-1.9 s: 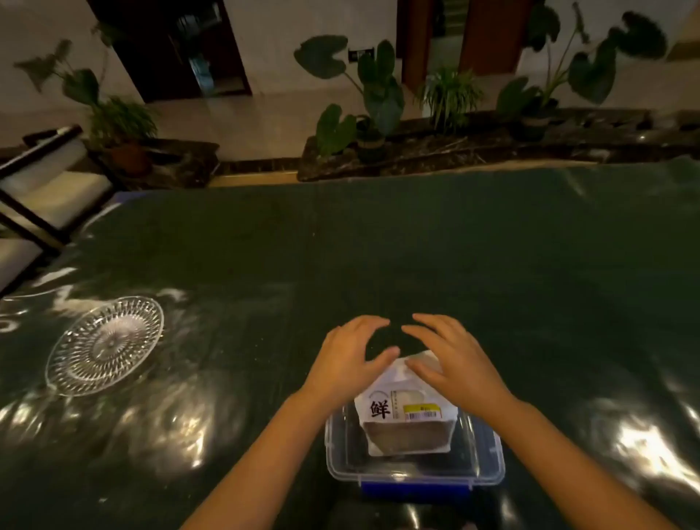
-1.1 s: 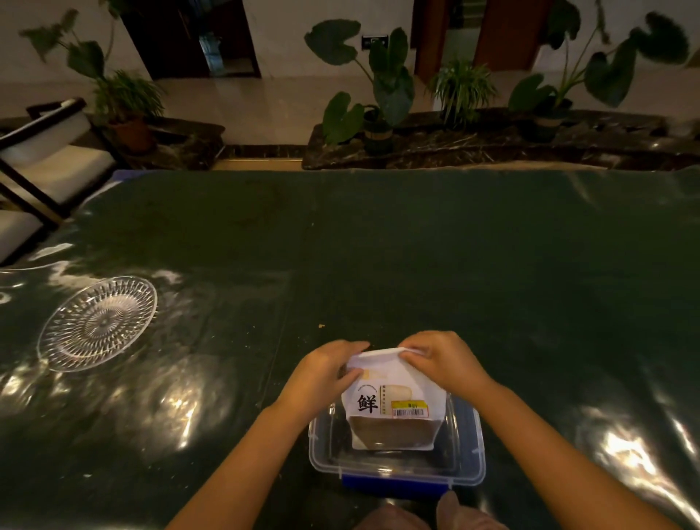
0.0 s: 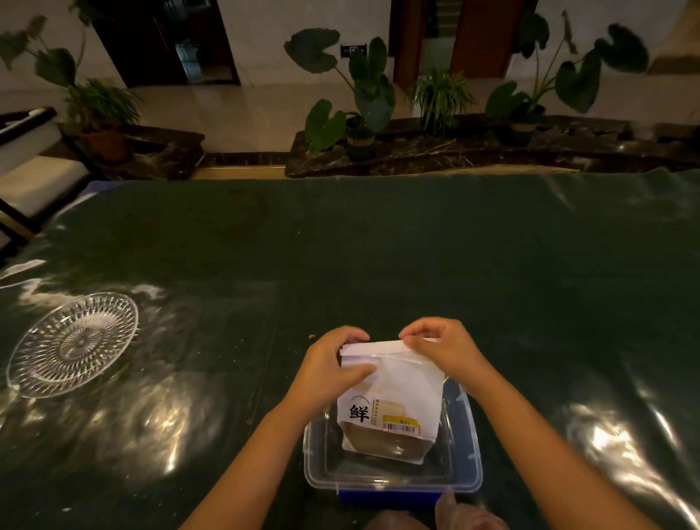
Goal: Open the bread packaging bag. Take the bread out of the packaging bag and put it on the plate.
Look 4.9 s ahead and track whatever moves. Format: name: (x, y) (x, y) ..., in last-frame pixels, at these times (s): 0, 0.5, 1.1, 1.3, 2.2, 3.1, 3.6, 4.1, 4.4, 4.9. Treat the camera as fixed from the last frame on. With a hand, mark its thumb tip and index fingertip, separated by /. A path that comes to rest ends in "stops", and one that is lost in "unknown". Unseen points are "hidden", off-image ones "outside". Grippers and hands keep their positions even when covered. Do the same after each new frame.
white paper bread bag: (390, 400) (393, 399) (395, 392) (395, 393) (398, 403) (390, 416) (387, 415) (377, 421) (370, 409) (370, 409)
pair of bread slices: hidden hidden (397, 379) (397, 379) (397, 379) (364, 393) (367, 389) (378, 373) (382, 373) (391, 312)
left hand: (370, 359)/(372, 347) (372, 342)/(373, 345) (378, 383)/(383, 376) (376, 399)/(382, 391) (377, 408)/(381, 385) (347, 424)/(349, 425) (347, 409)/(353, 404) (357, 384)/(367, 345) (375, 365)/(350, 289) (358, 301)/(360, 282)
right hand: (402, 337)/(399, 337) (409, 342)/(405, 346) (411, 315)/(407, 319) (415, 315)/(411, 307) (425, 392)/(430, 389) (376, 392)/(377, 383) (388, 387)/(388, 379) (397, 356)/(399, 356) (413, 338)/(403, 333) (420, 268)/(417, 210)

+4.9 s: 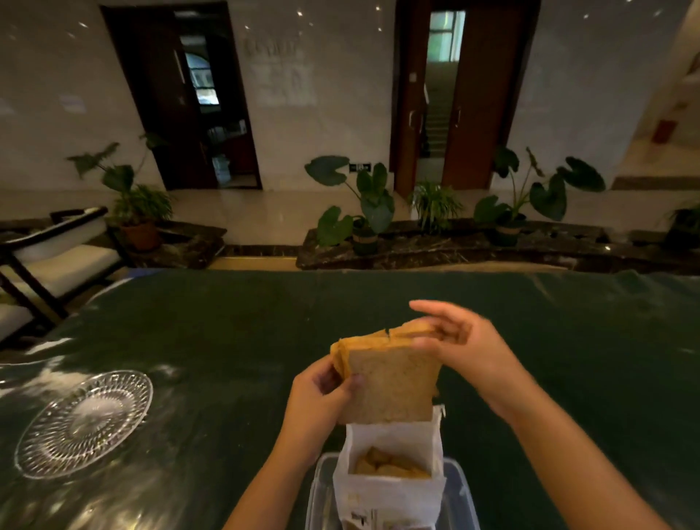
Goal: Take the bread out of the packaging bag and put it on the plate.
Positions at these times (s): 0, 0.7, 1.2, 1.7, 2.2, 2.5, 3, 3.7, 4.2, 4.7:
pair of bread slices: (387, 374) (95, 427) outside (23, 385) (84, 377) (111, 370) (115, 374) (104, 387) (109, 391) (109, 392)
left hand: (364, 376)/(366, 359) (73, 420)/(79, 412) outside (29, 387)/(31, 379) (80, 384)/(77, 373) (102, 376)/(101, 368) (103, 377)/(106, 372) (83, 403)/(87, 393) (89, 394)/(98, 383) (84, 396)/(91, 386)
right hand: (410, 348)/(407, 306) (145, 400)/(148, 367) (31, 416)/(36, 391) (57, 386)/(66, 362) (109, 383)/(118, 366) (131, 373)/(145, 359) (133, 376)/(147, 367) (118, 394)/(127, 383) (121, 397)/(132, 381) (121, 395)/(138, 383)

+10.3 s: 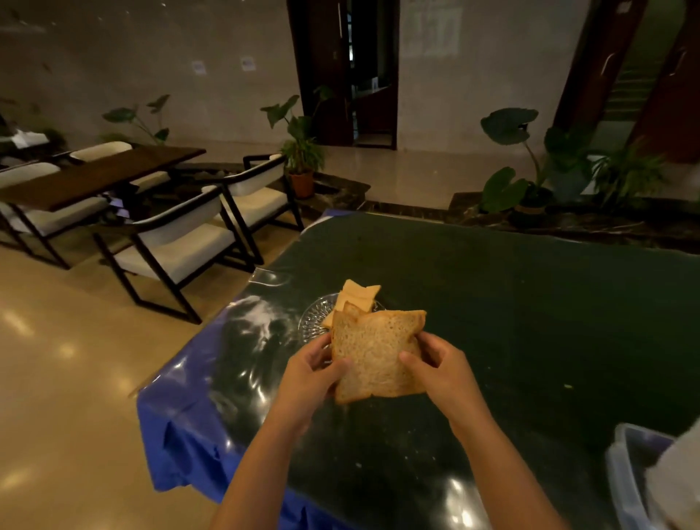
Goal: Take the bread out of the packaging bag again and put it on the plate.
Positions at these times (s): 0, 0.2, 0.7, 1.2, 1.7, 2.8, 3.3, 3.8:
pair of bread slices: (377, 354) (359, 330) (334, 310) (338, 317) (341, 320) (339, 330) (342, 336) (343, 336)
left hand: (347, 358)/(341, 324) (333, 335)/(330, 307) (316, 312)/(320, 295) (325, 317)/(329, 300) (328, 319)/(329, 307) (320, 332)/(324, 318) (322, 326)/(324, 313) (327, 327)/(330, 314)
right hand: (396, 347)/(402, 323) (375, 328)/(378, 308) (348, 313)/(358, 305) (352, 320)/(359, 313) (354, 324)/(365, 320) (352, 336)/(357, 333) (359, 336)/(371, 328) (361, 335)/(370, 329)

